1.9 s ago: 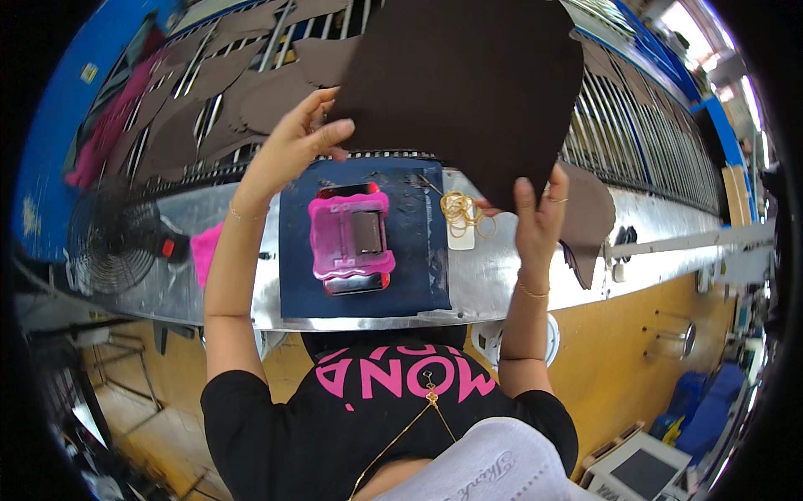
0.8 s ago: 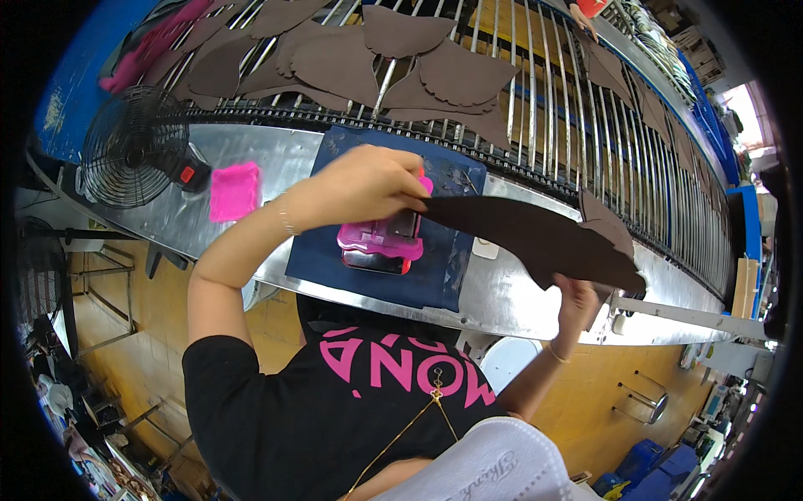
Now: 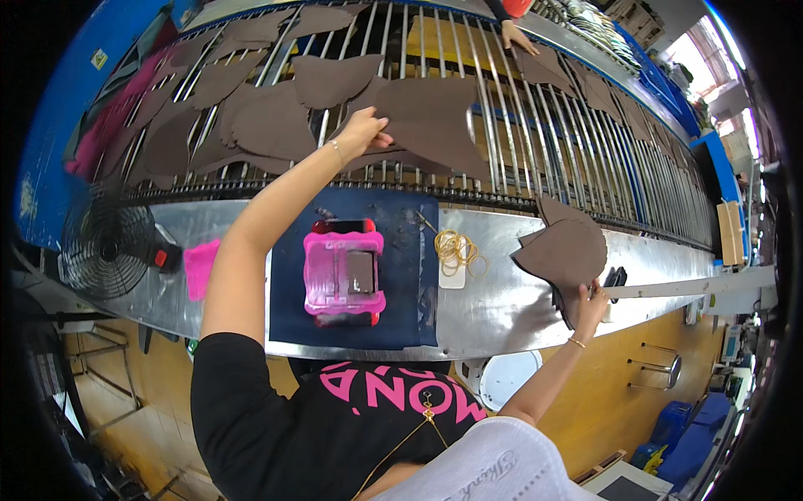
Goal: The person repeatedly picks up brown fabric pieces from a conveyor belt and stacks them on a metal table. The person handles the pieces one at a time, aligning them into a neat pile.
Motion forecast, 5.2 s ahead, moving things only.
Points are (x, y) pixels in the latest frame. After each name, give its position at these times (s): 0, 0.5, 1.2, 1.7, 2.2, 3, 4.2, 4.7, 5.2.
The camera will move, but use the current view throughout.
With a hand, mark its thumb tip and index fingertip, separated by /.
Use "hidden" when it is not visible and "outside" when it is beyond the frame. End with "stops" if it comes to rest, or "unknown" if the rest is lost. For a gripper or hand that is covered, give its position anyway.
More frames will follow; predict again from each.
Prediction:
brown fabric piece: (430, 120) (397, 125) stops
brown fabric piece: (565, 253) (565, 253) (568, 256) (561, 178) (296, 165) (536, 269) (468, 126) stops
brown fabric piece: hidden hidden hidden hidden (566, 245) (566, 245) (566, 245) (577, 251) (414, 144)
left hand: (389, 120)/(380, 112) (359, 110)/(343, 97) (326, 149)/(322, 124) (357, 153)/(355, 118) (164, 224)/(162, 217) (405, 262)/(413, 245) (285, 219)/(295, 193) (298, 228)/(307, 203) (267, 184)/(268, 158)
right hand: (584, 283)/(597, 277) (567, 288)/(587, 293) (570, 285)/(587, 292) (586, 238)/(589, 225) (359, 257)/(362, 243) (546, 306)/(547, 302) (558, 266)/(574, 274) (586, 287)/(596, 279) (478, 217)/(497, 194)

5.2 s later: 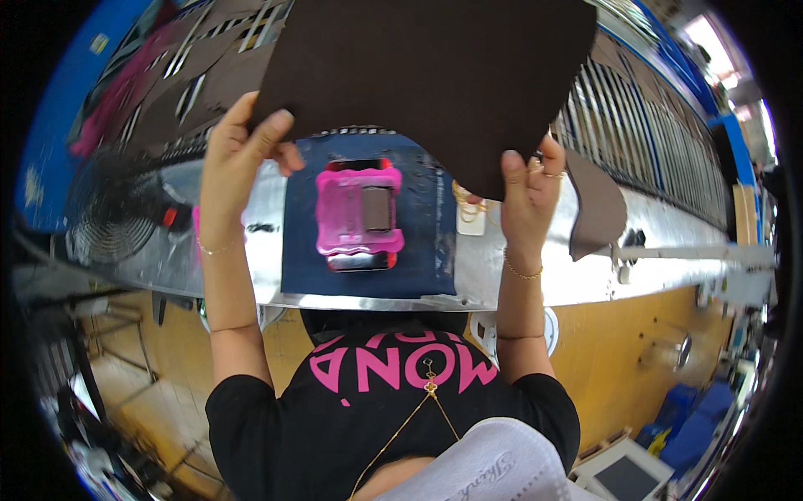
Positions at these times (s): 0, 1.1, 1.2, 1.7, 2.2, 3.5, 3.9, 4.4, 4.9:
brown fabric piece: (433, 75) (536, 195) (573, 154) (502, 78) (453, 101) stops
brown fabric piece: (597, 207) (597, 207) (597, 207) (597, 207) (597, 207) (379, 77) (289, 163) (495, 205) (533, 138)
left hand: (279, 119)/(281, 97) (402, 194)/(398, 188) (413, 168)/(410, 158) (292, 164)/(289, 141) (287, 166)/(289, 136) (234, 120)/(240, 115) (194, 188)/(195, 184) (359, 196)/(359, 185) (554, 56)/(552, 53)
right hand: (501, 156)/(520, 134) (582, 217)/(582, 213) (603, 198)/(605, 192) (547, 113)/(550, 108) (595, 213)/(614, 219) (448, 171)/(464, 145) (402, 197)/(380, 182) (528, 247)/(530, 231) (594, 216)/(595, 198)

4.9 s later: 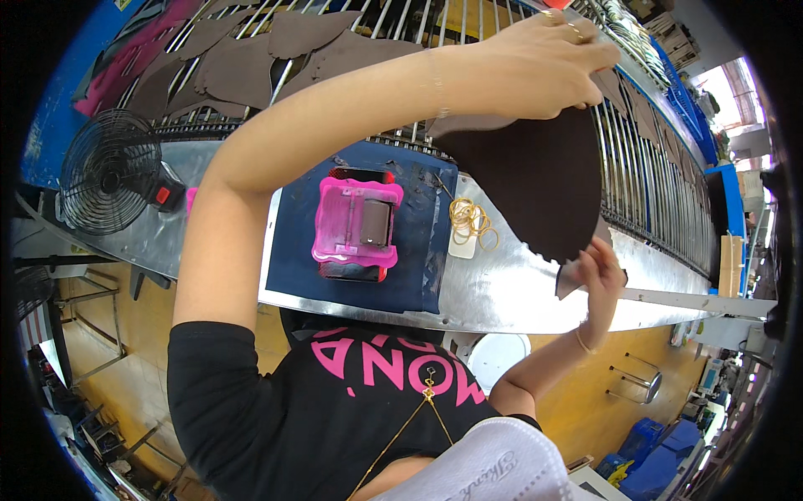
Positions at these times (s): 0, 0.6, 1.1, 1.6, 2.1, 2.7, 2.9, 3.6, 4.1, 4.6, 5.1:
brown fabric piece: (540, 175) (518, 88) (457, 83) stops
brown fabric piece: (586, 240) (586, 240) (586, 240) (586, 240) (592, 240) (367, 97) (289, 124) (538, 233) (509, 212) (416, 24) (394, 26)
left hand: (575, 100)/(574, 97) (531, 30)/outside (323, 73)/(301, 17) (287, 119)/(261, 73) (295, 138)/(268, 85) (220, 135)/(226, 129) (175, 170)/(179, 164) (398, 223)/(394, 213) (494, 172)/(488, 159) (395, 49)/(394, 44) (383, 33)/(387, 45)
right hand: (583, 255)/(587, 237) (519, 129)/(520, 125) (523, 134)/(530, 147) (564, 269)/(580, 288) (594, 266)/(599, 270) (419, 191)/(430, 170) (374, 205)/(370, 178) (561, 280)/(568, 272) (609, 222)/(613, 209) (554, 231)/(562, 216) (518, 241)/(524, 229)

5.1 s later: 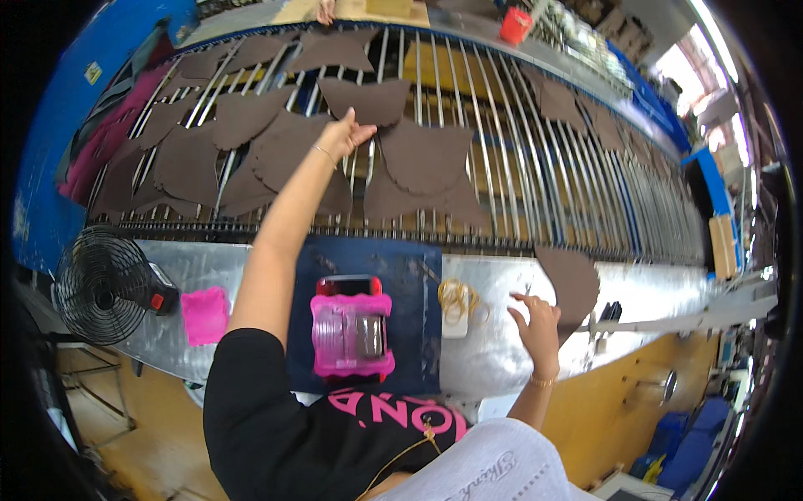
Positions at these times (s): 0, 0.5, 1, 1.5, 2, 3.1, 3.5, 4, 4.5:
brown fabric piece: (365, 100) (364, 129) stops
brown fabric piece: (571, 283) (571, 283) (571, 283) (571, 283) (571, 283) (571, 283) (571, 283) (588, 280) (404, 206)
white tag with bunch of rubber bands: (455, 306) (455, 305) (470, 318) (450, 180) (415, 169) (415, 169) (415, 169) (415, 169) hidden
left hand: (356, 109)/(361, 121) (279, 188)/(292, 195) (248, 244)/(265, 250) (245, 258)/(260, 261) (236, 270)/(248, 271) (242, 276)/(252, 274) (262, 257)/(272, 255) (263, 256)/(271, 251) (237, 253)/(235, 230)
right hand: (510, 312)/(515, 299) (453, 309)/(468, 280) (475, 311)/(493, 297) (458, 173)/(476, 167) (445, 157)/(463, 152) (473, 182)/(481, 179) (561, 311)/(592, 323) (591, 302)/(599, 299) (449, 288)/(459, 256)

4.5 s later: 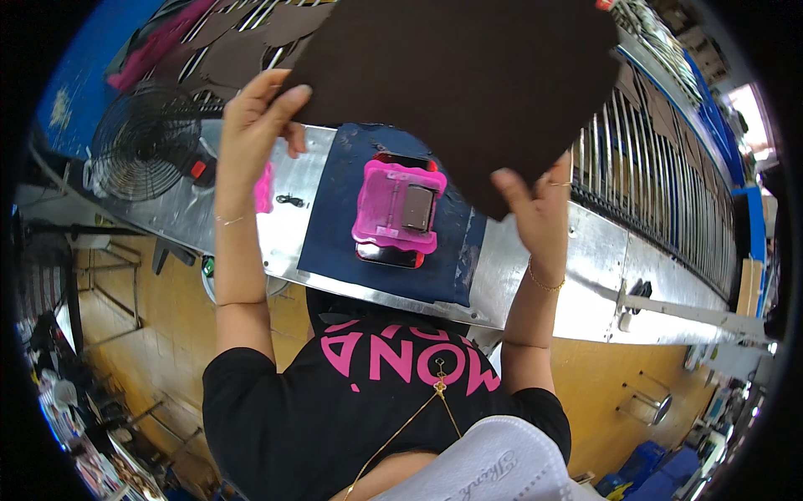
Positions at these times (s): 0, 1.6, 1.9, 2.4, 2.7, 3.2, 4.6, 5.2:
brown fabric piece: (470, 81) (636, 238) (615, 222) (618, 224) (616, 222) (613, 214) (467, 77) (445, 75)
white tag with bunch of rubber bands: hidden (447, 76) (454, 73) (439, 66) (430, 68) (391, 58) stops
left hand: (298, 96)/(299, 81) (431, 95)/(432, 75) (427, 83)/(431, 80) (411, 59)/(420, 52) (399, 59)/(409, 56) (436, 51)/(438, 29) (422, 53)/(426, 56) (403, 43)/(396, 37)
right hand: (504, 166)/(517, 140) (621, 304)/(625, 297) (616, 292)/(620, 285) (615, 294)/(620, 287) (617, 291)/(621, 285) (619, 284)/(621, 278) (625, 278)/(623, 272) (608, 261)/(606, 256)

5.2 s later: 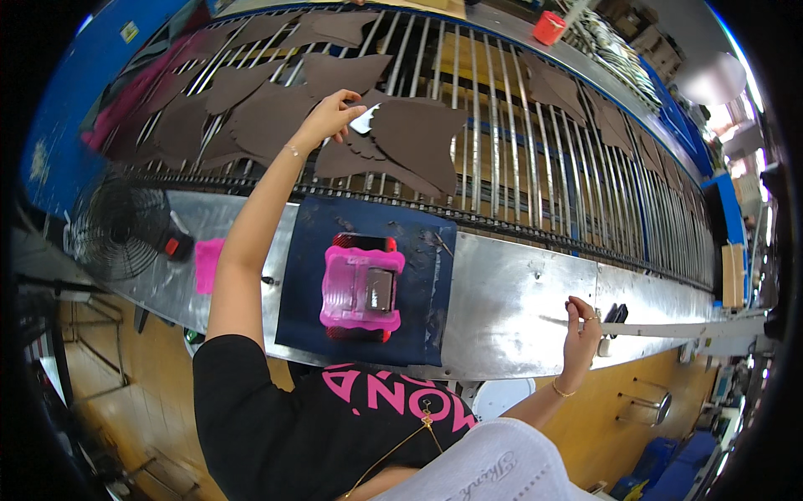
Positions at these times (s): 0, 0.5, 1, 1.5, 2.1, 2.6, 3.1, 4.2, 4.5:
pink plastic lid: (210, 266) (210, 266) (210, 266) (210, 266) (224, 260) (222, 270) (327, 268) (368, 288) (367, 287)
left hand: (363, 110)/(356, 101) (223, 307)/(232, 310) (234, 327)/(241, 322) (242, 323)/(249, 319) (238, 285)/(221, 270) (208, 283)/(207, 273) (274, 245)/(286, 215) (326, 274)/(327, 234) (337, 273)/(330, 232)
right hand: (575, 305)/(573, 300) (505, 285)/(505, 276) (489, 290)/(487, 283) (486, 296)/(487, 286) (485, 304)/(485, 297) (486, 305)/(484, 297) (374, 349)/(400, 251) (382, 323)/(411, 252) (384, 324)/(411, 250)

